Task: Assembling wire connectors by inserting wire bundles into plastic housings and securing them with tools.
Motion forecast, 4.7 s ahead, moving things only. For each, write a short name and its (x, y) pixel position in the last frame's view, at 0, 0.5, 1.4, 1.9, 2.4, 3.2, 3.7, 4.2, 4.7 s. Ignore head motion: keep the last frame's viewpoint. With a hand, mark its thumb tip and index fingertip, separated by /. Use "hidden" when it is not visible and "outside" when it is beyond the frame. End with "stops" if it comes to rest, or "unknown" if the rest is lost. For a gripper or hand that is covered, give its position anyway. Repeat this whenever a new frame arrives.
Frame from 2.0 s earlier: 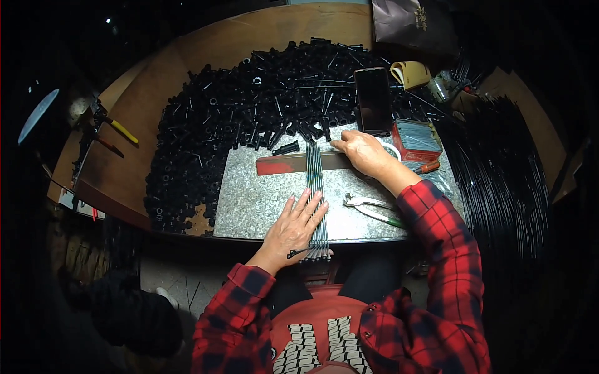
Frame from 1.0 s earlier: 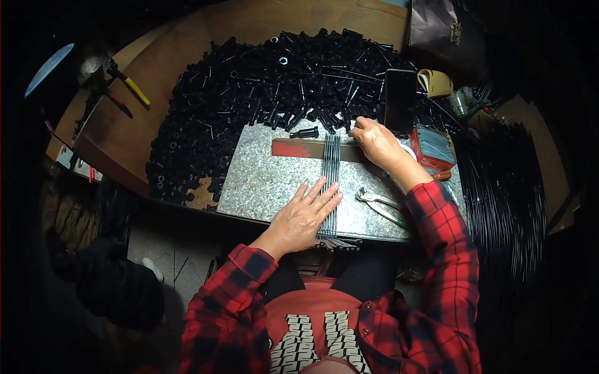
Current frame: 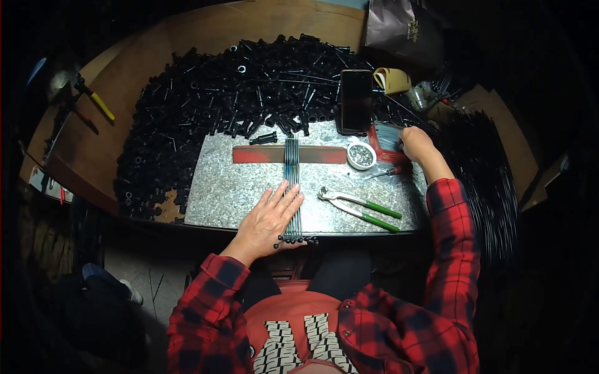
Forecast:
thin silver tie wire: hidden (336, 122) (307, 140) (305, 140) (304, 140) (293, 138) (291, 137) stops
left hand: (303, 242)/(301, 194) (285, 224)/(300, 196) (302, 244)/(298, 196) stops
right hand: (404, 145)/(405, 141) (357, 133)/(348, 126) (319, 142)/(315, 140) (319, 143)/(312, 139) (316, 142)/(312, 140) (307, 140)/(300, 134) (311, 140)/(297, 131) (404, 137)/(401, 136) (409, 140)/(412, 136)

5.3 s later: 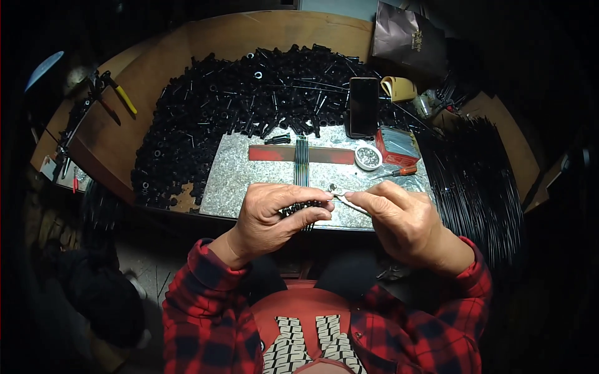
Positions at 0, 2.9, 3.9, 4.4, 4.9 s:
bundle of black metal ribs: (301, 180) (304, 200) (373, 171) (325, 206) (310, 224)
thin silver tie wire: (301, 140) (309, 242) hidden hidden hidden
left hand: (325, 213)/(329, 199) (320, 166)/(317, 173) (293, 230)/(293, 216) (330, 215)/(335, 181) (279, 183)/(279, 151)
right hand: (376, 207)/(353, 194) (451, 32)/(453, 30) (335, 189)/(332, 199) (301, 267)/(289, 249) (305, 220)/(302, 227)

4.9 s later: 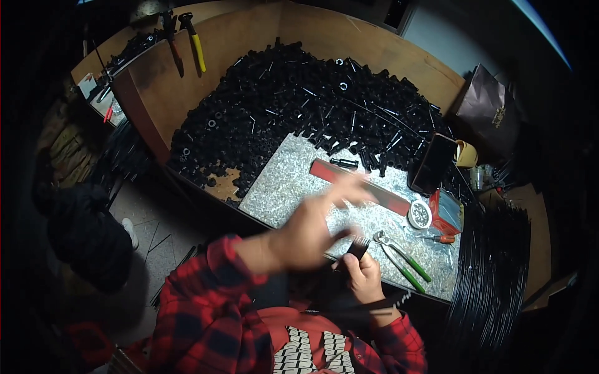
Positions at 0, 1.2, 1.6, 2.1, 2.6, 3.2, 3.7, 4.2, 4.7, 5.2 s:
bundle of black metal ribs: (350, 262) (349, 259) (348, 261) (348, 252) (338, 259) (334, 262) stops
large black plastic runner sleeve: hidden hidden hidden (316, 178) (323, 205) (308, 210) (309, 211) (307, 211) (307, 212) (304, 218)
small black plastic notched cap: hidden hidden hidden hidden (336, 209) (327, 217) (329, 222) stops
left hand: (363, 232)/(363, 189) (328, 136)/(324, 130) (323, 142)/(318, 138) (323, 181)/(324, 167) (341, 208)/(340, 195) (323, 219)/(329, 202) (325, 222)/(331, 202) (326, 220)/(332, 205) (325, 221)/(332, 206) (322, 229)/(331, 218)
right hand: (347, 256)/(340, 260) (344, 254)/(338, 261) (344, 256)/(338, 261) (342, 251)/(336, 257) (333, 257)/(328, 262) (335, 253)/(326, 259) (332, 253)/(324, 258) (333, 252)/(325, 256) (330, 253)/(322, 256) (328, 252)/(322, 254)

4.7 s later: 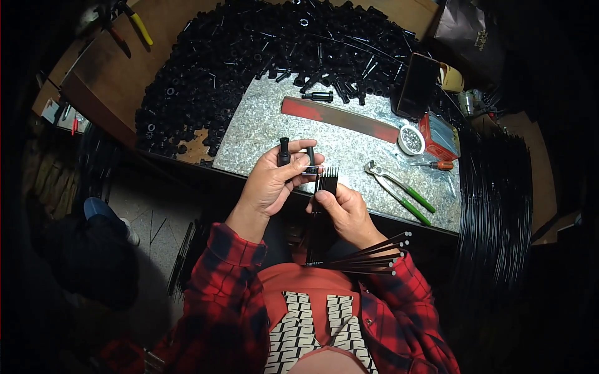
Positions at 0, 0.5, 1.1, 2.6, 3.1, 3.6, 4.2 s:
large black plastic runner sleeve: (284, 153) (282, 160) (287, 178) (291, 136) (314, 142) (322, 145) (330, 144)
small black plastic notched cap: (311, 162) (312, 164) (316, 168) (320, 171) (318, 177) hidden hidden
thin silver tie wire: (328, 168) (326, 168) (329, 175) (342, 172) (341, 171) hidden hidden
left hand: (305, 158)/(311, 142) (303, 168)/(312, 155) (316, 183)/(319, 167) (282, 121)/(303, 129) (326, 146)/(329, 130) (314, 175)/(331, 166) (320, 174)/(342, 174)
right hand: (319, 193)/(312, 199) (316, 194)/(311, 197) (316, 199)/(312, 199) (320, 200)/(315, 208) (318, 198)/(312, 205) (320, 196)/(315, 202) (347, 140)/(342, 120)

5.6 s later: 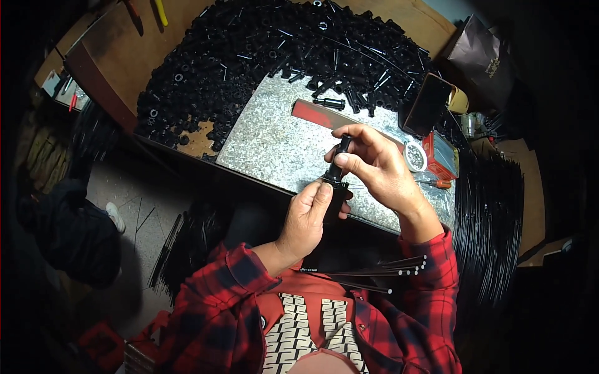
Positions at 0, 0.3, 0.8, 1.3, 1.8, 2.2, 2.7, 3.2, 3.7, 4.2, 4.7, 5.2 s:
bundle of black metal ribs: (330, 213) (325, 215) (327, 217) (320, 220) (315, 222) (316, 221) (317, 221) (320, 223) (316, 222) stops
large black plastic runner sleeve: (339, 158) (332, 157) (334, 161) (320, 159) (310, 156) (313, 155) (309, 157) (314, 158) (310, 155) stops
left hand: (327, 182)/(346, 190) (320, 181)/(339, 183) (320, 184)/(343, 185) (309, 184)/(329, 174) (302, 182)/(319, 171) (300, 180)/(321, 172) (299, 181)/(318, 167) (309, 183)/(330, 172) (304, 179)/(323, 173) (301, 180)/(317, 169) (301, 178)/(318, 174) (301, 179)/(314, 172)
right hand: (340, 157)/(338, 134) (332, 194)/(334, 173) (335, 196)/(336, 185) (323, 195)/(331, 187) (316, 200)/(313, 206) (321, 197)/(318, 207) (322, 195)/(322, 210) (321, 197)/(323, 212) (316, 198)/(313, 211) (313, 204)/(309, 206) (314, 203)/(310, 206) (317, 199)/(313, 210)

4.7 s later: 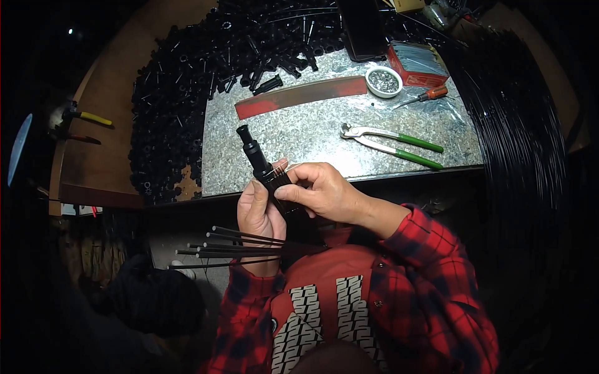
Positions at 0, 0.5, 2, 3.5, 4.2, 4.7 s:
bundle of black metal ribs: (291, 210) (290, 209) (292, 213) (221, 207) (218, 228) (214, 205)
large black plastic runner sleeve: (254, 151) (252, 151) (247, 160) (205, 165) (196, 196) (205, 175)
left hand: (253, 179)/(275, 163) (253, 180)/(270, 164) (258, 185)/(274, 162) (218, 196)/(217, 181) (219, 212)/(208, 201) (224, 196)/(209, 181)
right hand: (280, 193)/(283, 197) (278, 189)/(285, 199) (275, 190)/(287, 207) (233, 197)/(258, 195) (230, 223)/(250, 214) (235, 203)/(252, 200)

